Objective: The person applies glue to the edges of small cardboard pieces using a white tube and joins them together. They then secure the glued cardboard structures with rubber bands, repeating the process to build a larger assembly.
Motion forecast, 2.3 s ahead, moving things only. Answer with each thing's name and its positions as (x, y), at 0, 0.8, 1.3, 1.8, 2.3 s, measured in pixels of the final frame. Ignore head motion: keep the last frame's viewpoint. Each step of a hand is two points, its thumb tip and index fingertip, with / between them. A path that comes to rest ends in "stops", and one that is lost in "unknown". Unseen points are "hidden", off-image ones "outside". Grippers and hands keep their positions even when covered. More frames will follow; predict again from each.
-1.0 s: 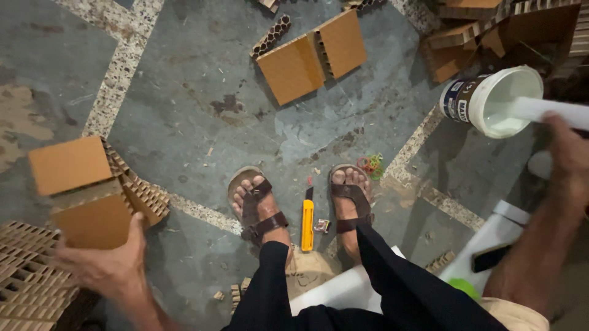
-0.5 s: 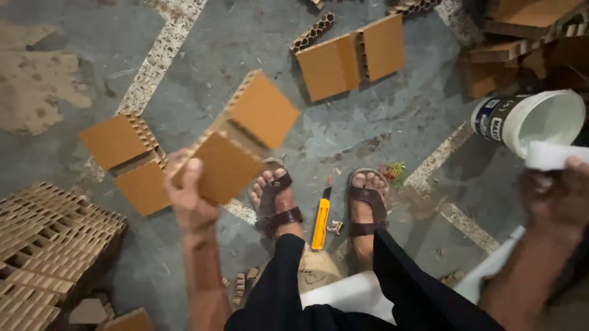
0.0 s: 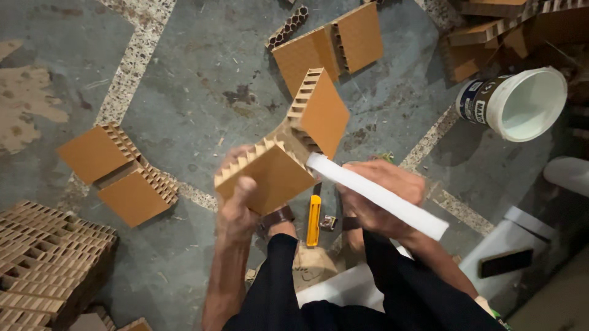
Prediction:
folded honeycomb cardboard piece: (290, 144) (303, 153) (298, 133) (315, 141) (299, 134)
white foam glue applicator strip: (377, 196) (376, 180) (415, 214) (379, 184) (381, 194)
left hand: (253, 180)/(251, 154) (281, 194)/(284, 171) (281, 173)/(284, 152) (311, 178)/(314, 165) (298, 172)/(298, 159)
right hand: (341, 186)/(345, 172) (342, 170)/(349, 161) (370, 196)/(374, 184) (344, 161)/(345, 151) (351, 180)/(353, 170)

